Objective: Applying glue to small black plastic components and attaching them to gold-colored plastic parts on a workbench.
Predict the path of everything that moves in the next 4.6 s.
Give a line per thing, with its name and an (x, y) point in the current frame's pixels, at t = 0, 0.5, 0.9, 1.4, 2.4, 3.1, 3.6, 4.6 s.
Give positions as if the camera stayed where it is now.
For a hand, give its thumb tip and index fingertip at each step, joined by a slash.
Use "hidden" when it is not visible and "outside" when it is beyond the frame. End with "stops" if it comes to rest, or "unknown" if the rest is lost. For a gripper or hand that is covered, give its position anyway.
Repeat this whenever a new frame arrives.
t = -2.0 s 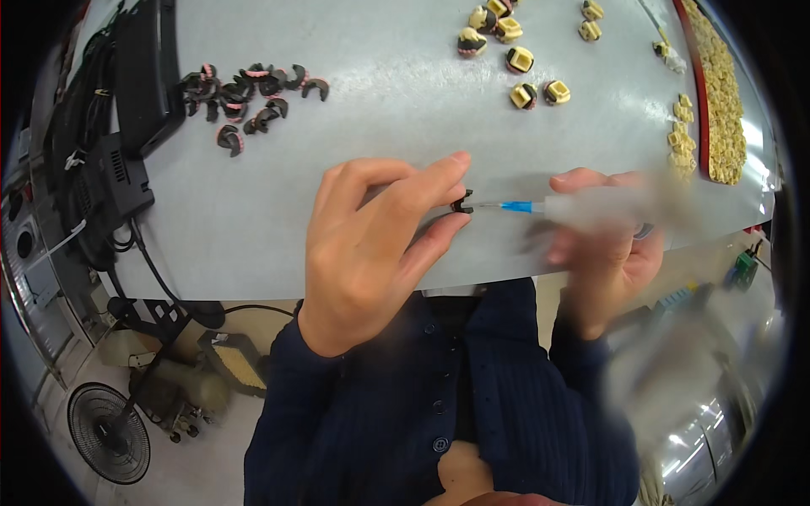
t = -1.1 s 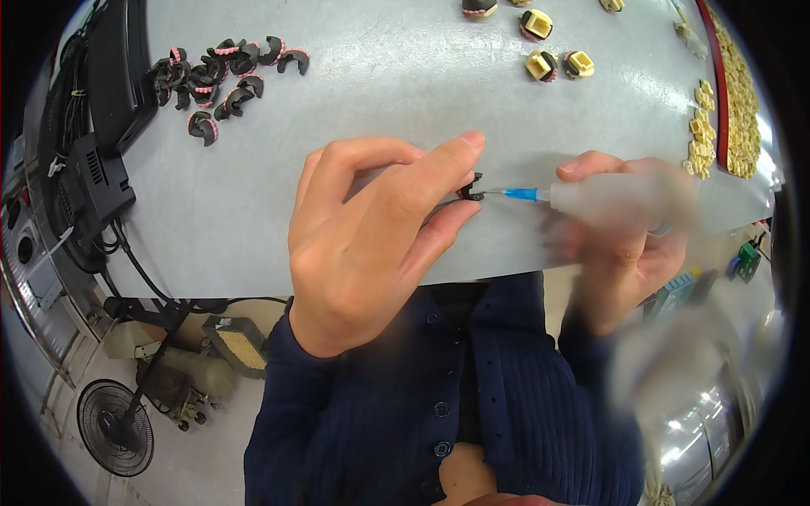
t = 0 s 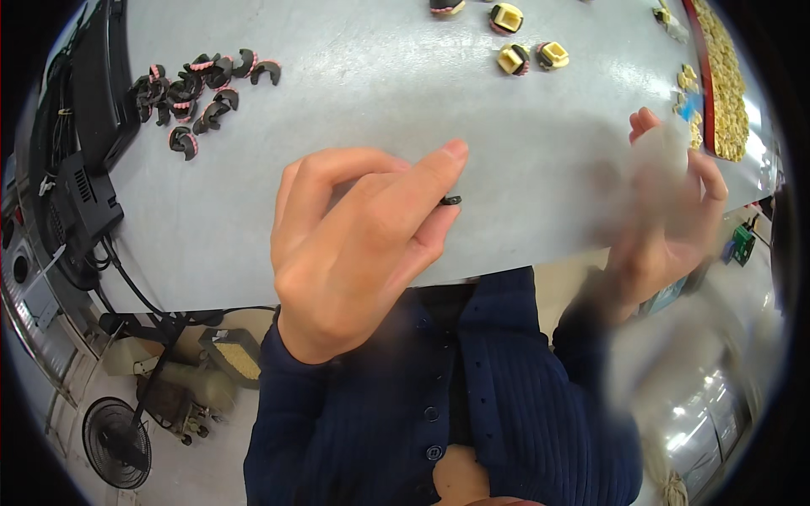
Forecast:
clear glue bottle with blue nozzle: (661, 158) (610, 127) stops
black U-shaped piece with pink trim: (451, 199) (445, 195) (443, 203) (469, 248) (543, 126) (541, 117) (541, 119) hidden
gold plastic part: hidden (688, 160) (664, 149) (529, 244) (536, 129) (533, 118) (536, 123) hidden
black U-shaped piece with pink trim: (184, 142) (184, 142) (184, 142) (184, 142) (188, 139) (190, 144) (197, 137) (240, 147)
left hand: (424, 202)/(442, 146) (412, 207)/(425, 153) (410, 211)/(429, 159) (450, 234)/(450, 208) (207, 162)/(183, 141) (205, 153)/(185, 145) (210, 150)/(188, 141) (227, 171)/(221, 154)
right hand: (643, 170)/(684, 141) (677, 158)/(703, 157) (655, 158)/(676, 157) (529, 264)/(541, 227) (529, 142)/(541, 105) (529, 128)/(540, 96) (532, 131)/(545, 104) (531, 112)/(535, 70)

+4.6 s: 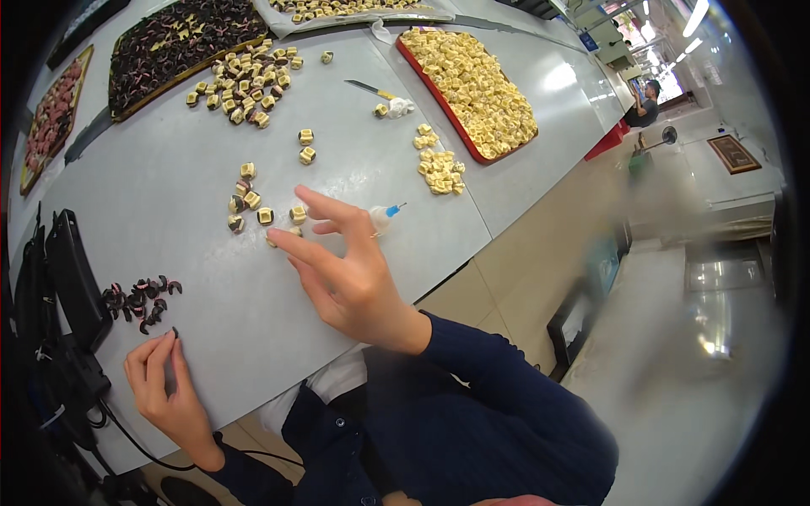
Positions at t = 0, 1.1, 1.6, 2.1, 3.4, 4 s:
clear glue bottle with blue nozzle: (376, 219) (381, 240) (368, 239) (363, 244) (331, 267) (336, 265)
black U-shaped piece with pink trim: (175, 333) (265, 319) (264, 305) stops
left hand: (172, 349)/(165, 339) (274, 330)/(250, 304) (271, 322)/(238, 294) (272, 319)/(239, 282) (273, 324)/(230, 286) (272, 322)/(229, 284)
right hand: (307, 255)/(280, 240) (383, 250)/(383, 207) (383, 247)/(369, 206) (389, 234)/(368, 206) (339, 261)/(336, 237) (344, 256)/(346, 229)

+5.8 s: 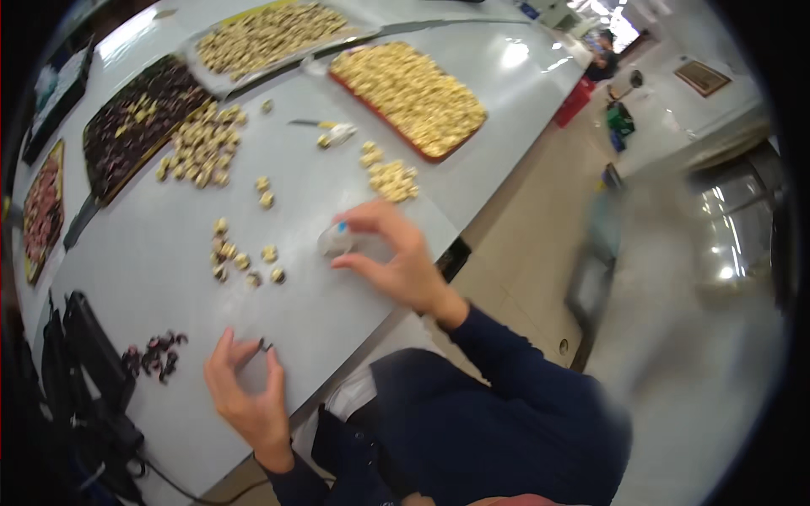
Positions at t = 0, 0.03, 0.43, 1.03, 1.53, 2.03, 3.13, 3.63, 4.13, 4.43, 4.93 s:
black U-shaped piece with pink trim: (265, 345) (266, 345) (270, 346) (296, 356) (303, 374) (308, 368) hidden (271, 227) stops
gold plastic part: hidden hidden (418, 189) (378, 261) (327, 352) (315, 362) hidden (269, 221) stops
black U-shaped piece with pink trim: (163, 378) (163, 378) (163, 378) (163, 378) (163, 378) (163, 378) (163, 381) (179, 369) (230, 352) (270, 338) (274, 340)
left hand: (264, 359)/(227, 330) (264, 358)/(227, 328) (269, 357)/(230, 331) (293, 363)/(250, 351) (310, 377)/(261, 374) (313, 372)/(259, 367) (176, 379)/(165, 372) (180, 386)/(173, 378) (215, 381)/(211, 378) (273, 357)/(271, 348) (288, 356)/(288, 345)
right hand: (344, 255)/(345, 217) (353, 249)/(356, 211) (418, 196)/(422, 183) (400, 302)/(383, 293) (324, 364)/(306, 340) (317, 366)/(292, 339) (271, 251)/(249, 236) (372, 255)/(361, 243) (351, 260)/(373, 197) (338, 258)/(339, 215) (341, 253)/(342, 218)

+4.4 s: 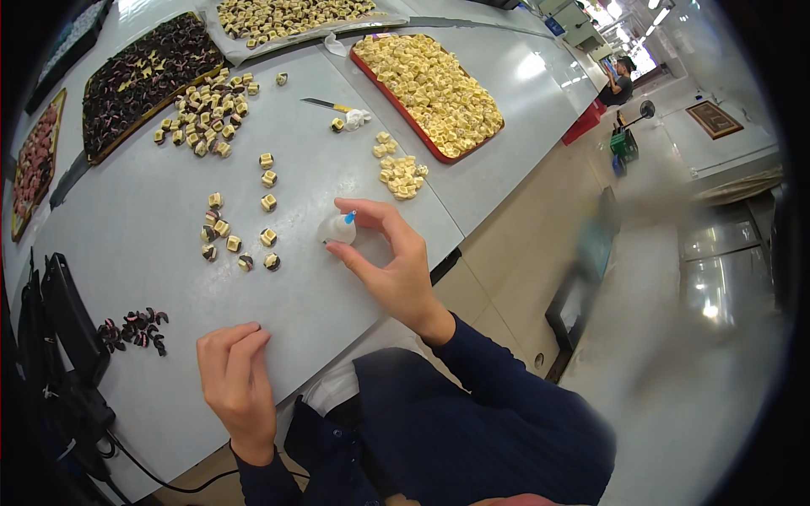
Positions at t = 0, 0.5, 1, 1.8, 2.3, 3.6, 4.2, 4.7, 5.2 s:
clear glue bottle with blue nozzle: (338, 229) (348, 223) (348, 226) (372, 216) (371, 215) (348, 268) (323, 294) (320, 299) (314, 296)
left hand: (257, 345)/(256, 336) (272, 345)/(274, 335) (263, 342)/(258, 330) (260, 338)/(252, 323) (258, 339)/(245, 316) (272, 349)/(249, 321) stops
right hand: (337, 248)/(344, 203) (340, 244)/(346, 207) (340, 242)/(347, 204) (373, 213)/(365, 179) (380, 211)/(369, 187) (361, 275)/(368, 234) (336, 305)/(345, 262) (332, 311)/(339, 270) (330, 304)/(338, 259)

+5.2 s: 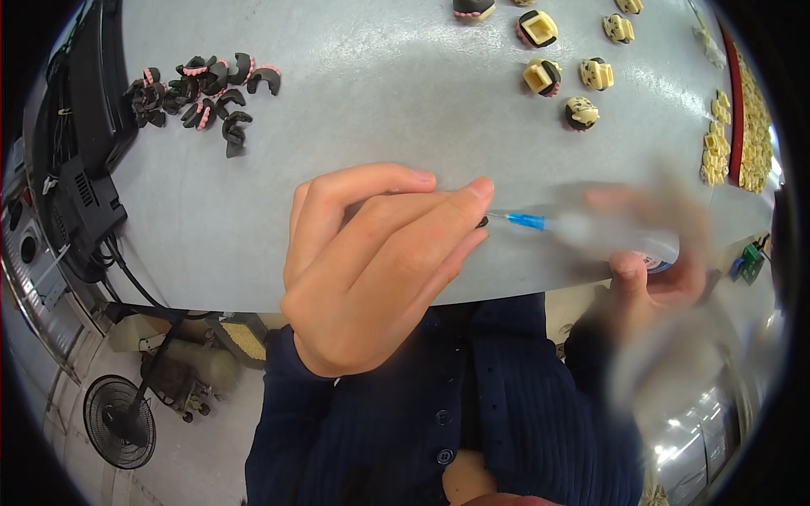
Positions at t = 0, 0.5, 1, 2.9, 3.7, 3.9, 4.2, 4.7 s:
clear glue bottle with blue nozzle: (611, 237) (608, 231) (714, 230) (674, 151) stops
black U-shaped piece with pink trim: (482, 220) (481, 219) (467, 215) (487, 248) hidden hidden hidden (579, 76)
gold plastic part: hidden hidden hidden (590, 293) (524, 280) (553, 197) (592, 93) (580, 68)
black U-shaped piece with pink trim: (234, 145) (234, 145) (234, 145) (234, 145) (234, 145) (234, 145) (251, 136) (318, 173)
left hand: (454, 223)/(463, 182) (448, 223)/(462, 180) (452, 226)/(474, 186) (469, 248)/(486, 253) (479, 279)/(483, 281) (357, 197)/(319, 176) (267, 152)/(233, 127) (313, 186)/(297, 157)
right hand: (599, 247)/(650, 200) (583, 247)/(642, 198) (693, 249)/(726, 212) (582, 311)/(607, 273) (518, 296)/(502, 240) (539, 213)/(536, 162) (590, 111)/(591, 67) (673, 239)/(719, 234)

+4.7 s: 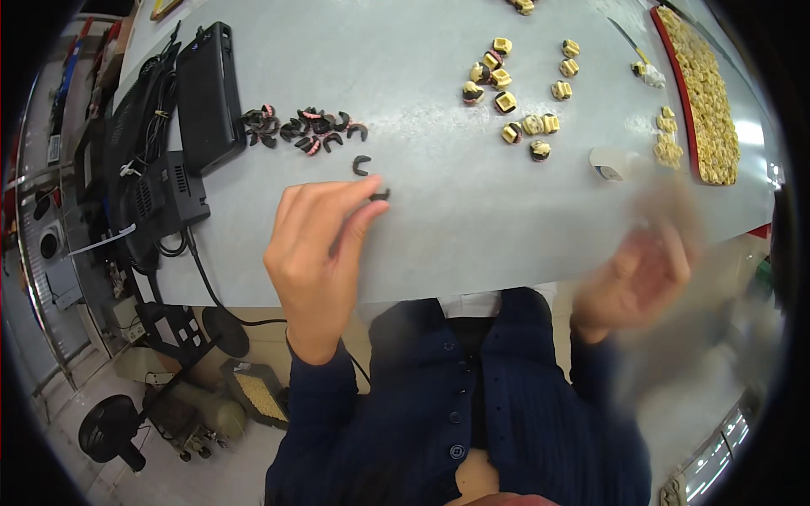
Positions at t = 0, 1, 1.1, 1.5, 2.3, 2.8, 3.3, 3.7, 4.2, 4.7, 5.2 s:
clear glue bottle with blue nozzle: (615, 164) (611, 212) (596, 203) (574, 220) (567, 224) (573, 226) (565, 217) (619, 215) (604, 148) (617, 149) (617, 149)
black U-shaped piece with pink trim: (381, 195) (452, 201) (455, 200) (457, 205) (459, 207) (459, 206) (459, 206) (464, 204) (450, 221) (467, 220) (469, 226)
left hand: (374, 207)/(369, 183) (447, 220)/(443, 154) (451, 219)/(438, 145) (452, 228)/(437, 152) (450, 232)/(436, 144) (451, 232)/(437, 143) (449, 233)/(442, 144) (449, 228)/(441, 153) (427, 234)/(427, 178) (448, 231)/(459, 174) (453, 237)/(473, 185)
right hand: (621, 220)/(650, 198) (593, 233)/(625, 184) (593, 226)/(621, 179) (572, 234)/(594, 195) (539, 246)/(576, 201) (544, 234)/(579, 195) (536, 242)/(575, 190) (623, 221)/(639, 195) (588, 158)/(615, 133) (659, 189)/(675, 177) (662, 190)/(674, 180)

